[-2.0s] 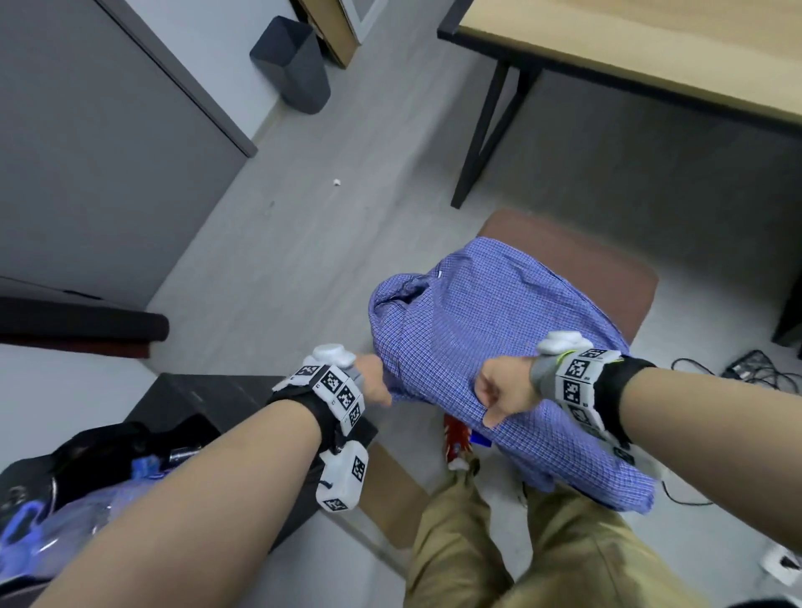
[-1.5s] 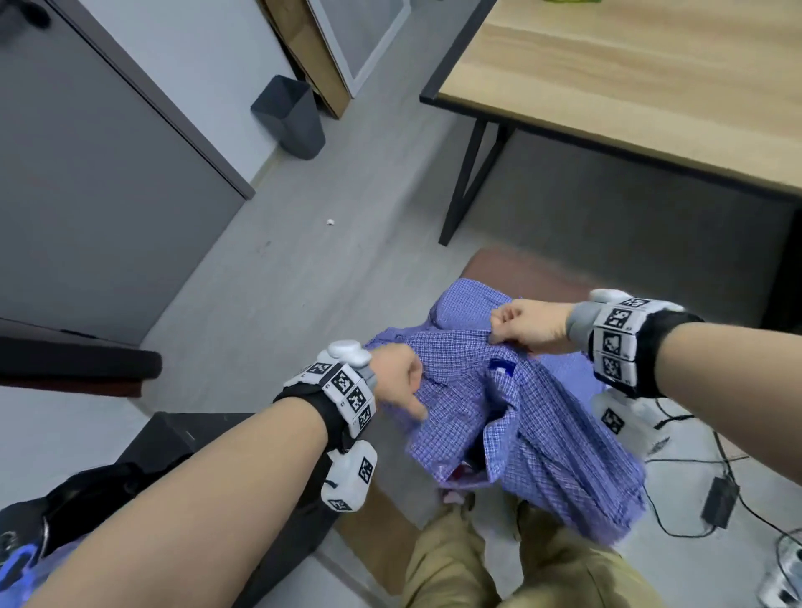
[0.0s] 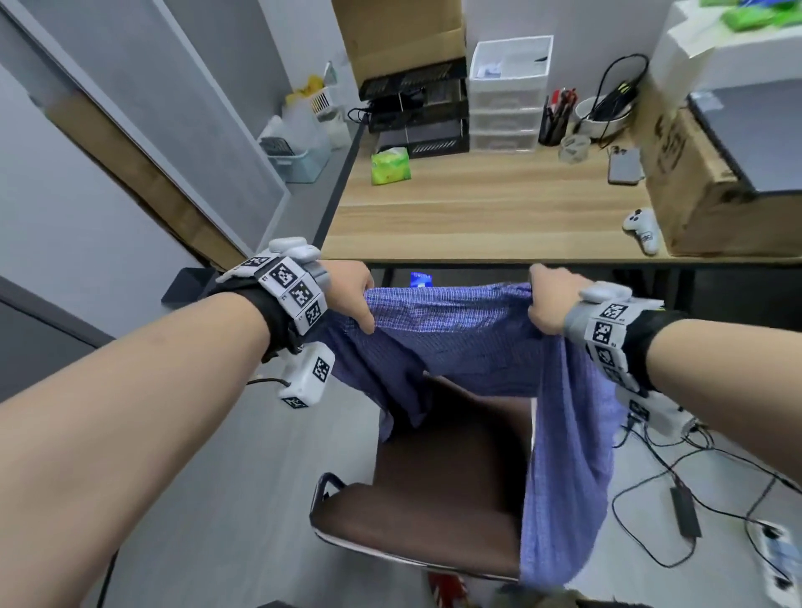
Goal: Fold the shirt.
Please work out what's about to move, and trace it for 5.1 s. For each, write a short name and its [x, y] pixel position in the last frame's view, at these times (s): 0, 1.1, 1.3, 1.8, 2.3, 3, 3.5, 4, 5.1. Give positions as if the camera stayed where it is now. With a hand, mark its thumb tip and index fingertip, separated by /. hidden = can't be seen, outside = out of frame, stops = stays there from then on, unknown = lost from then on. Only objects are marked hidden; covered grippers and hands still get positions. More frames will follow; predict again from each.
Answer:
blue checkered shirt: [495, 357] [459, 276] [471, 277] [487, 272] [459, 219] [441, 306] [451, 227] [460, 212] [465, 159]
left hand: [374, 330]/[362, 316] [454, 78]/[455, 107] [487, 161]/[461, 96] [479, 99]/[474, 70] [494, 9]/outside [342, 148]/[275, 155] [389, 173]/[397, 165] [471, 209]/[447, 181] [439, 137]/[440, 144]
right hand: [543, 302]/[543, 293] [450, 77]/[424, 104] [449, 69]/[429, 103] [439, 196]/[475, 128] [413, 294]/[419, 254] [454, 299]/[444, 277] [435, 145]/[423, 132] [411, 89]/[399, 92] [489, 208]/[489, 167]

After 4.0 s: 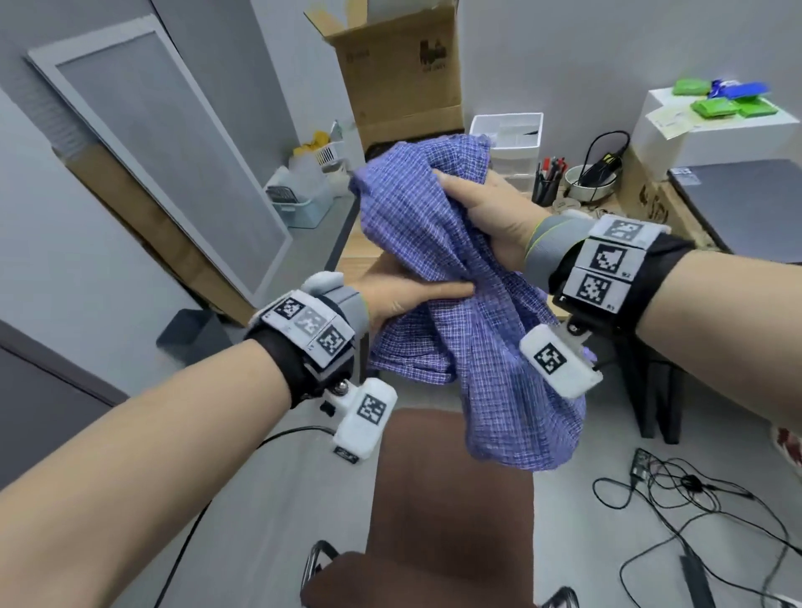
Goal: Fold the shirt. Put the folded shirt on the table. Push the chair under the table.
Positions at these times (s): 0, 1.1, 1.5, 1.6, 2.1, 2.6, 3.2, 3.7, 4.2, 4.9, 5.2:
blue checkered shirt: [466, 288] [467, 235] [476, 238] [472, 246] [463, 281] [466, 270] [474, 271] stops
brown chair with metal frame: [449, 527] [449, 527] [449, 527] [449, 527] [449, 527] [449, 527] [449, 527] [449, 527] [455, 538] [462, 486] [467, 424]
left hand: [477, 287]/[452, 255] [444, 210]/[444, 215] [436, 235]/[431, 234] [439, 248]/[436, 246] [438, 281]/[438, 291] [440, 273]/[441, 296] [407, 328]/[404, 340] [389, 478]/[375, 455] outside/[404, 567] [386, 557]/[415, 471] [410, 475]/[418, 394]
right hand: [423, 181]/[411, 182] [491, 275]/[489, 236] [522, 242]/[517, 212] [521, 248]/[514, 220] [494, 297]/[490, 277] [497, 284]/[490, 268] [493, 327]/[496, 312] [469, 475]/[474, 445] outside/[473, 589] [472, 580]/[465, 523] [491, 491]/[475, 421]

